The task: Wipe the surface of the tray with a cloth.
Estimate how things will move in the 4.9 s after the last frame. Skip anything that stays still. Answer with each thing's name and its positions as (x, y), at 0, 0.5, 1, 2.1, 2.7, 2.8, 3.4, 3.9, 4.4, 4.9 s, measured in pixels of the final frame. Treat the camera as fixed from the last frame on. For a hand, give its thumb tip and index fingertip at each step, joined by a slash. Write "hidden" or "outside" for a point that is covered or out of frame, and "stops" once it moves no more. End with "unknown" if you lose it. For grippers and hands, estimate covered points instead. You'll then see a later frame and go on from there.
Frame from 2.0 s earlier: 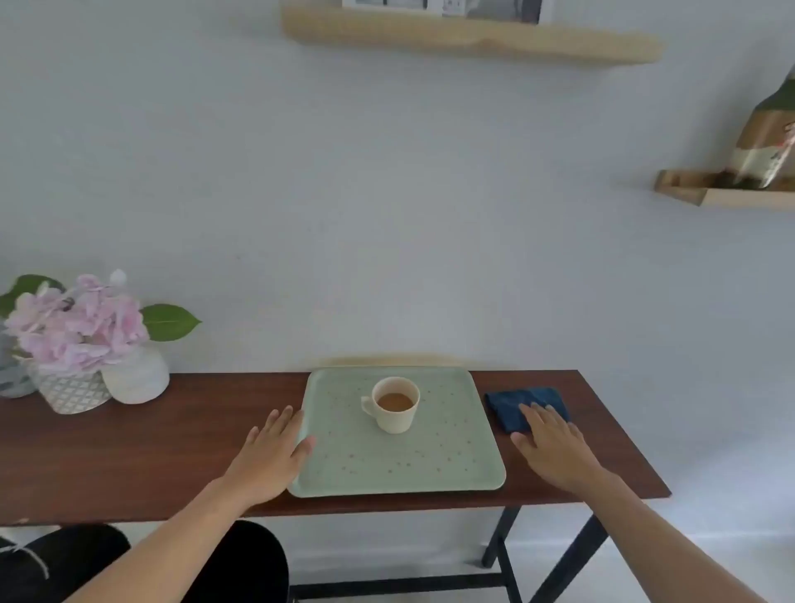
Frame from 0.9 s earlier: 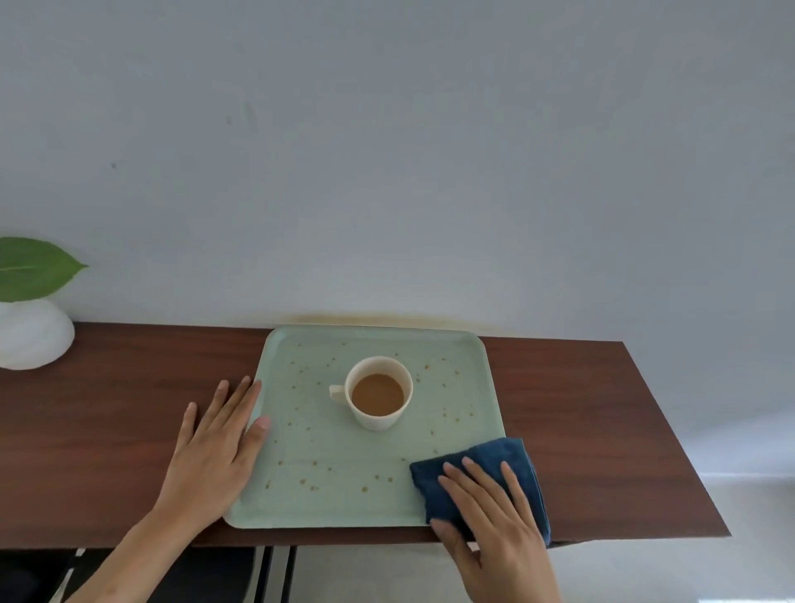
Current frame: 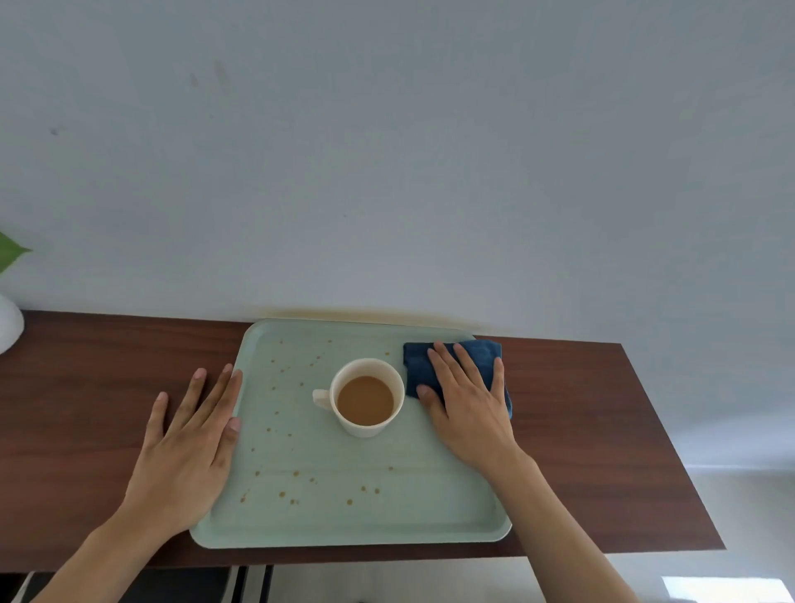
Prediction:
blue folded cloth: (455, 372) (468, 464) (463, 445) (472, 493) (456, 366) (457, 373) (458, 483) (380, 497) (280, 491) (446, 488)
left hand: (229, 422)/(231, 373) (231, 423)/(231, 373) (230, 422)/(231, 374) (228, 422)/(231, 373) (229, 421)/(231, 372) (228, 420)/(230, 372) (223, 409)/(229, 365) stops
right hand: (425, 384)/(433, 348) (427, 496)/(436, 439) (432, 458)/(432, 415) (441, 519)/(441, 476) (429, 372)/(434, 342) (431, 381)/(435, 347) (438, 520)/(437, 465) (346, 527)/(347, 477) (240, 520)/(253, 477) (421, 513)/(421, 467)

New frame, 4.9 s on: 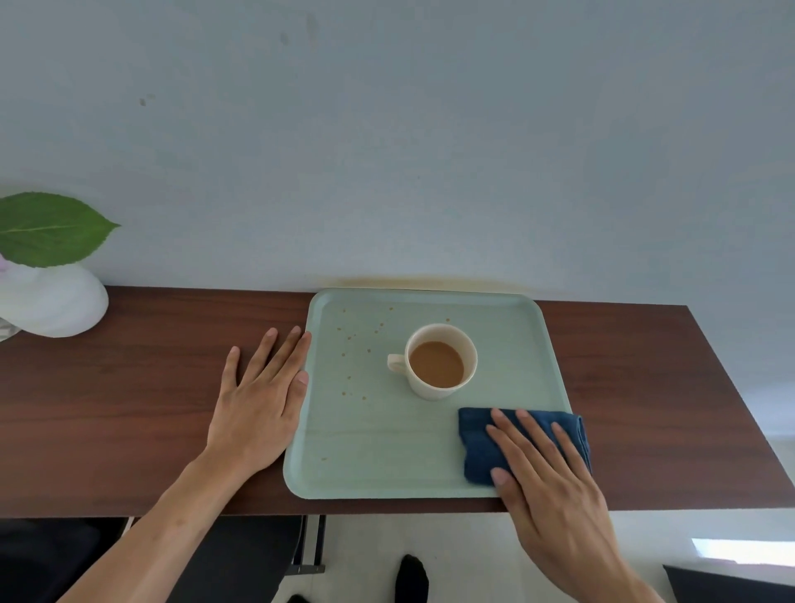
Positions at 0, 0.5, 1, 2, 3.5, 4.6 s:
blue folded cloth: (523, 446) (393, 457) (425, 458) (354, 449) (347, 410) (347, 411)
white mug of coffee: (439, 361) (439, 361) (439, 361) (439, 361) (439, 361) (490, 414)
left hand: (298, 373)/(302, 333) (297, 373)/(302, 332) (298, 374)/(303, 332) (297, 371)/(302, 330) (370, 435)/(369, 391) (371, 434)/(369, 389)
right hand: (499, 469)/(493, 427) (357, 482)/(358, 445) (394, 484)/(391, 451) (312, 472)/(323, 431) (496, 380)/(507, 345) (481, 444)/(508, 369)

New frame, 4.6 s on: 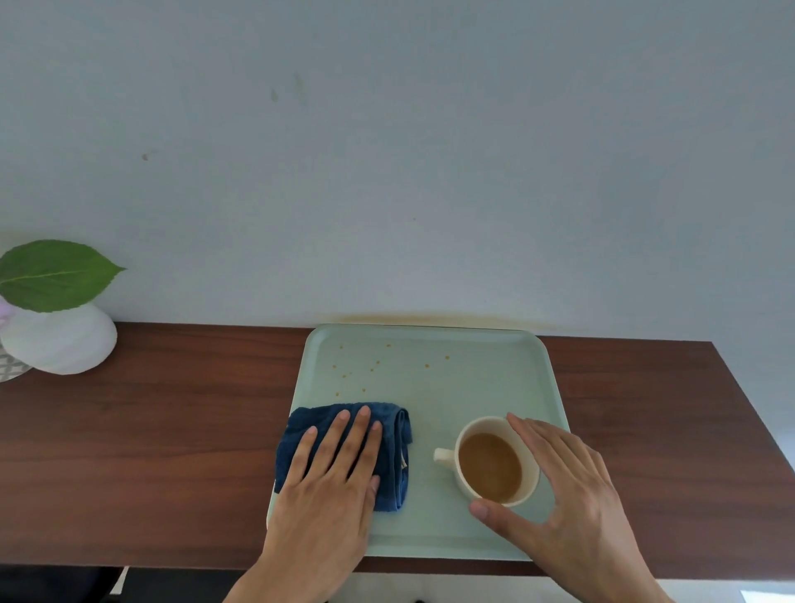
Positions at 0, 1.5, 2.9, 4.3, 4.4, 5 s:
blue folded cloth: (344, 455) (349, 455) (372, 366) (366, 391) (383, 384) (444, 371)
left hand: (368, 482)/(368, 432) (368, 478)/(374, 434) (385, 388)/(395, 353) (369, 412)/(399, 382) (388, 403)/(416, 375) (447, 387)/(472, 365)
right hand: (480, 502)/(512, 416) (564, 430)/(562, 382) stops

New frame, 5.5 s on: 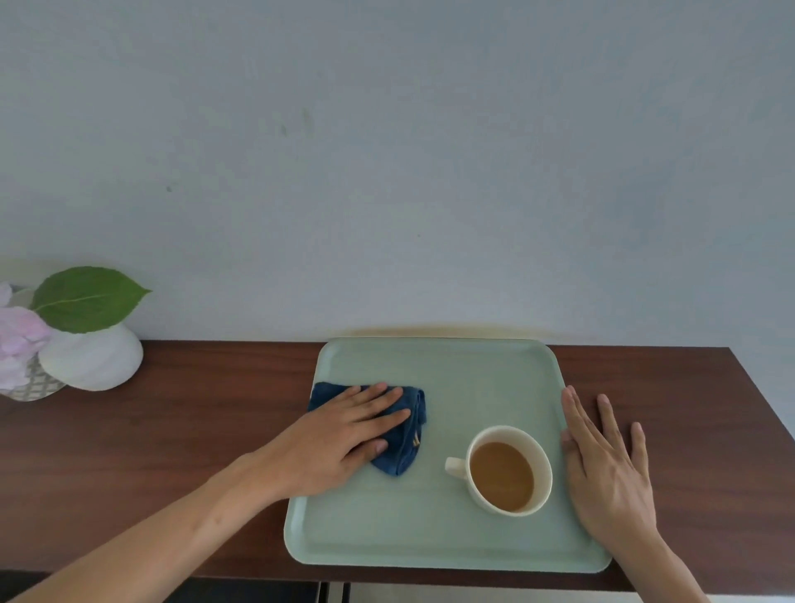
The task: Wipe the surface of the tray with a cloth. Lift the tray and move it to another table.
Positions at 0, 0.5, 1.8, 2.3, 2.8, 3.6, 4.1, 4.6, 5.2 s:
blue folded cloth: (371, 423) (364, 505) (225, 423) (225, 434) (225, 434) hidden hidden hidden hidden
pale green tray: (441, 449) (441, 449) (441, 449) (442, 452) (451, 471) outside outside hidden hidden
white mug of coffee: (507, 471) (507, 471) (507, 471) (507, 471) (514, 495) outside outside hidden hidden
left hand: (384, 439)/(408, 405) (377, 537)/(405, 486) (258, 437)/(257, 402) (335, 445)/(308, 401) (337, 454)/(317, 400) (633, 557)/(623, 476) outside outside outside
right hand: (578, 435)/(574, 391) (570, 433)/(572, 392) (571, 448)/(576, 414) (575, 451)/(577, 422) (600, 484)/(594, 447) outside unknown

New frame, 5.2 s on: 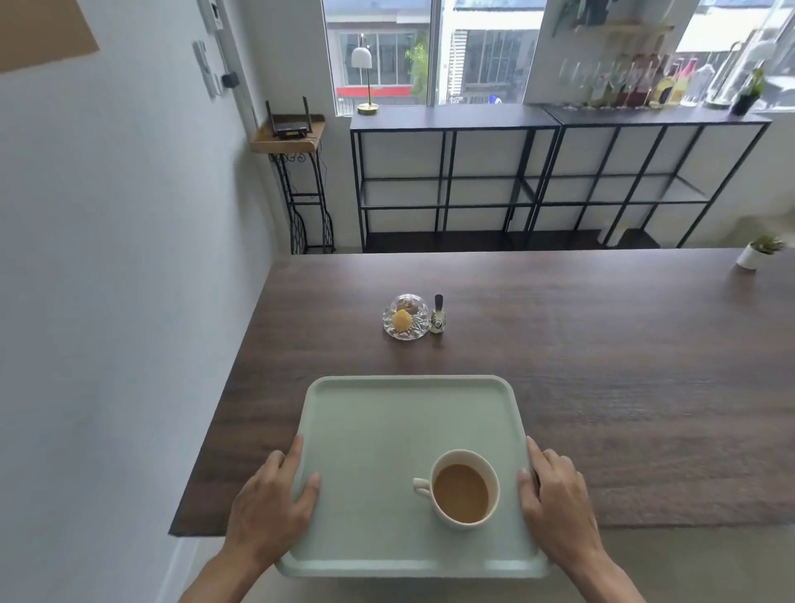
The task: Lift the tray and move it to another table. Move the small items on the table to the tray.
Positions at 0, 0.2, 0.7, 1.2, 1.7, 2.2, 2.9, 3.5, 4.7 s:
pale green tray: (411, 471) (408, 445) (410, 427) stops
white mug of coffee: (463, 490) (456, 460) (452, 438) (451, 439) (451, 437) (452, 437) (450, 432) (399, 395) (400, 397)
left hand: (318, 474)/(300, 434) (319, 443)/(301, 407) (324, 418)/(310, 382) (311, 416)/(317, 391) (310, 416)/(316, 391) (311, 415)/(319, 390) (413, 428)/(421, 417) (365, 400)/(373, 389) (306, 425)/(308, 409)
right hand: (524, 474)/(527, 443) (513, 443)/(517, 418) (507, 420)/(512, 401) (509, 413)/(509, 391) (509, 410)/(505, 395) (508, 411)/(505, 394) (457, 452)/(470, 418) (408, 413)/(417, 385) (502, 412)/(499, 394)

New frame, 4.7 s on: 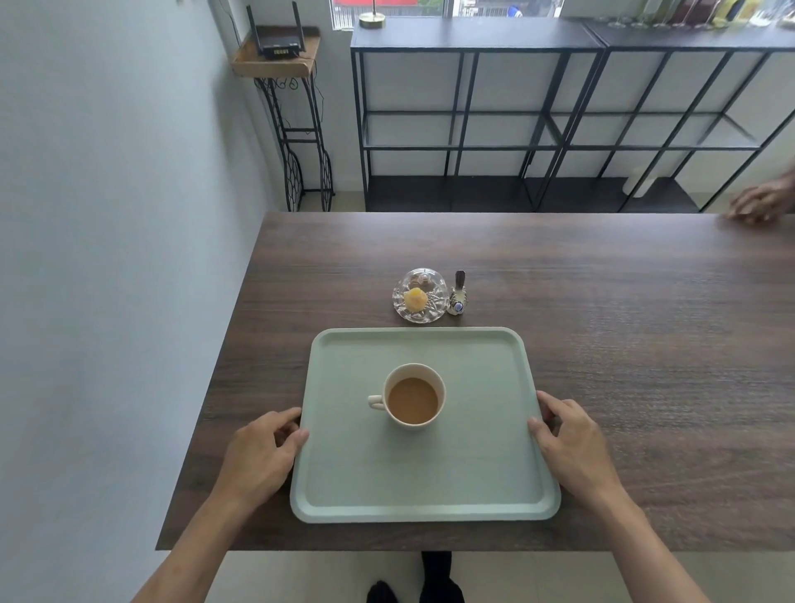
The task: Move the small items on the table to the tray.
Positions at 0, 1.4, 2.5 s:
glass dish with pastries: (420, 296) (423, 290) (272, 247)
small holder with metal utensil: (457, 297) (457, 293) (305, 245)
left hand: (306, 429)/(308, 409) (446, 312)/(407, 272) (294, 262)/(260, 240)
right hand: (532, 417)/(528, 395) (455, 288)/(455, 304) (302, 241)/(304, 257)

